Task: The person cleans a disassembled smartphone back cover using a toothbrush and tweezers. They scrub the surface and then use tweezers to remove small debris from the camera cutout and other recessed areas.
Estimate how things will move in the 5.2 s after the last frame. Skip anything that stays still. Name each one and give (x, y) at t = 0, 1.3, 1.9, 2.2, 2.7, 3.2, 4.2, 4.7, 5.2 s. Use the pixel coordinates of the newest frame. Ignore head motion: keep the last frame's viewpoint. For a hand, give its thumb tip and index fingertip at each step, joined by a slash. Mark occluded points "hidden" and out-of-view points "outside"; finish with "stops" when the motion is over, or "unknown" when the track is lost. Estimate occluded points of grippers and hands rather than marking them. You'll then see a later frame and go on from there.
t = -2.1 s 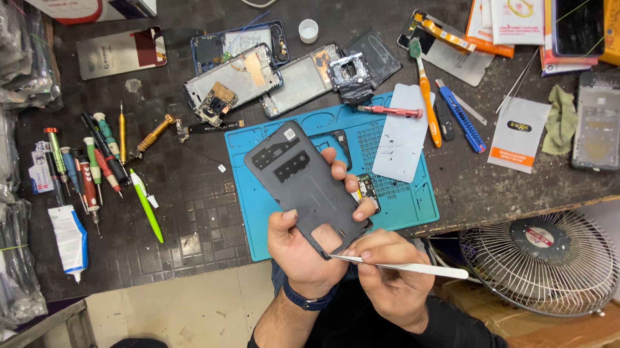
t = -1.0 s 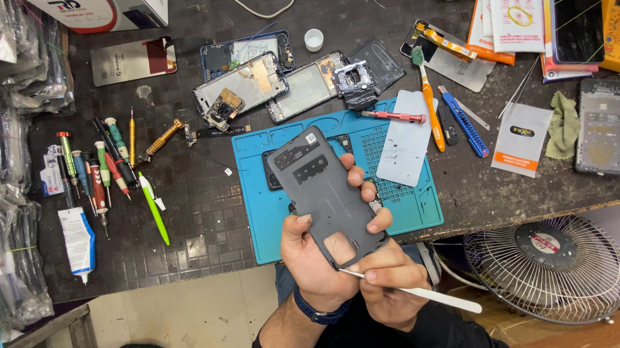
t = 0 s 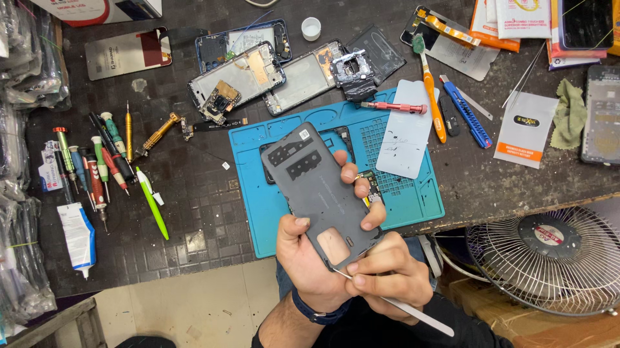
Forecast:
dark gray phone back cover: (319, 193) (319, 190) (319, 191) (329, 184) (350, 187) (355, 199) (315, 187) (313, 189) (311, 192)
silver metal tweezers: (394, 302) (371, 306) (374, 306) (373, 301) (376, 300) (476, 277) (427, 288) (416, 297) (384, 307)
left hand: (302, 222)/(339, 159) (319, 221)/(338, 157) (324, 216)/(334, 160) (326, 217)/(349, 161) (338, 233)/(377, 177) (340, 240)/(380, 173) (308, 228)/(336, 151) (305, 227)/(334, 153) (303, 231)/(332, 156)
right hand: (344, 286)/(357, 282) (352, 269)/(356, 250) (348, 269)/(352, 254) (350, 265)/(351, 253) (351, 253)/(356, 242) (448, 213)/(448, 211) (399, 292)/(410, 277) (388, 292)/(407, 280) (367, 304)/(393, 302)

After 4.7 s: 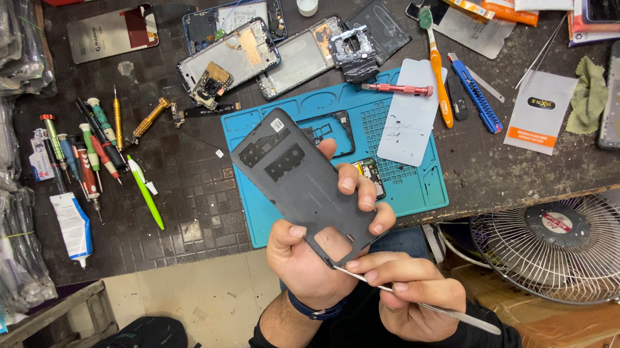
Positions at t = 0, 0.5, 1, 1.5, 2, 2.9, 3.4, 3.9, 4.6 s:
dark gray phone back cover: (305, 187) (303, 190) (306, 193) (309, 185) (321, 182) (317, 181) (313, 183) (318, 183) (346, 191)
silver metal tweezers: (415, 300) (381, 308) (405, 308) (412, 315) (371, 291) (384, 279) (371, 294) (365, 292) (402, 271)
left hand: (296, 228)/(329, 147) (293, 232)/(327, 151) (297, 238)/(332, 155) (317, 238)/(337, 148) (333, 236)/(346, 153) (325, 229)/(344, 149) (329, 226)/(327, 156) (327, 225)/(344, 156) (334, 232)/(379, 174)
right hand: (385, 293)/(405, 281) (363, 304)/(390, 304) (381, 305)/(404, 295) (374, 284)/(380, 268) (358, 267)/(356, 253) (354, 262)/(357, 240) (351, 270)/(348, 250) (354, 265)/(350, 253) (375, 239)/(381, 233)

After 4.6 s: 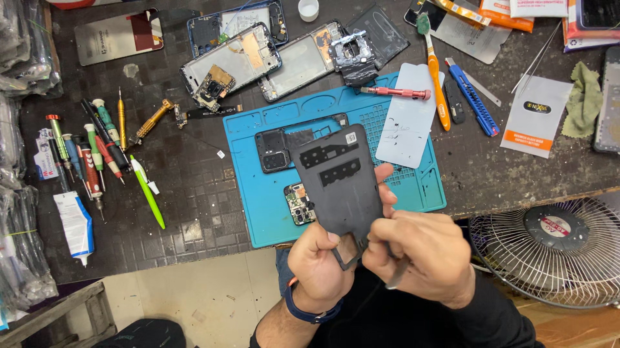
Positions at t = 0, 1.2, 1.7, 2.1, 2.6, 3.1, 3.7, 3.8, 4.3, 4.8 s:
dark gray phone back cover: (343, 189) (328, 196) (324, 200) (324, 218) (318, 203) (396, 221) (354, 217) (351, 217) (362, 231) (363, 233)
silver metal tweezers: (398, 269) (457, 225) (420, 236) (401, 243) (425, 226) (486, 211) (463, 222) (476, 251) (409, 290) (387, 294)
left hand: (331, 230)/(376, 173) (327, 228)/(366, 173) (332, 235)/(368, 179) (348, 247)/(366, 191) (332, 226)/(357, 180) (332, 243)/(371, 199) (249, 212)/(298, 198) (246, 217)/(300, 199) (256, 213)/(314, 212) (275, 208)/(317, 214)
right hand: (372, 237)/(377, 231) (432, 224)/(429, 225) (392, 238)/(397, 221) (385, 231)/(392, 218) (405, 216)/(405, 214) (454, 210)/(445, 210) (452, 227)/(436, 227) (477, 259)/(458, 250) (415, 297)/(407, 283) (365, 287)/(381, 284)

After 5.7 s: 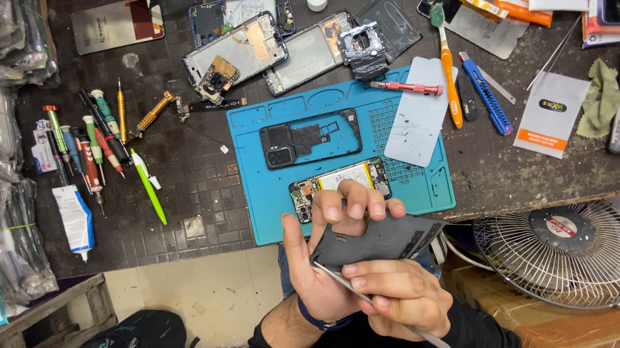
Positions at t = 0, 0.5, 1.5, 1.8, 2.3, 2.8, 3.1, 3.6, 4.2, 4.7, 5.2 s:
dark gray phone back cover: (374, 243) (370, 233) (371, 280) (330, 217) (302, 184) (321, 185) (327, 183) (324, 184) (323, 186) (300, 194) (302, 196)
silver metal tweezers: (380, 305) (461, 318) (411, 225) (406, 209) (407, 191) (385, 174) (373, 179) (367, 185) (388, 173) (431, 191) (430, 191)
left hand: (280, 211)/(331, 222) (258, 192)/(337, 186) (341, 246)/(395, 245) (359, 263)/(344, 184) (325, 196)/(342, 147) (344, 202)/(367, 156) (348, 201)/(372, 159) (346, 198)/(369, 158) (348, 203)/(369, 162) (322, 201)/(338, 176) (316, 201)/(327, 182)
right hand: (356, 289)/(382, 294) (482, 337)/(448, 309) (404, 231)/(403, 234) (391, 221)/(385, 226) (399, 197)/(390, 191) (373, 183)/(378, 172) (375, 188)/(378, 178) (366, 187)/(373, 177) (385, 175)/(391, 173) (421, 179)/(417, 166) (394, 190)/(405, 182)

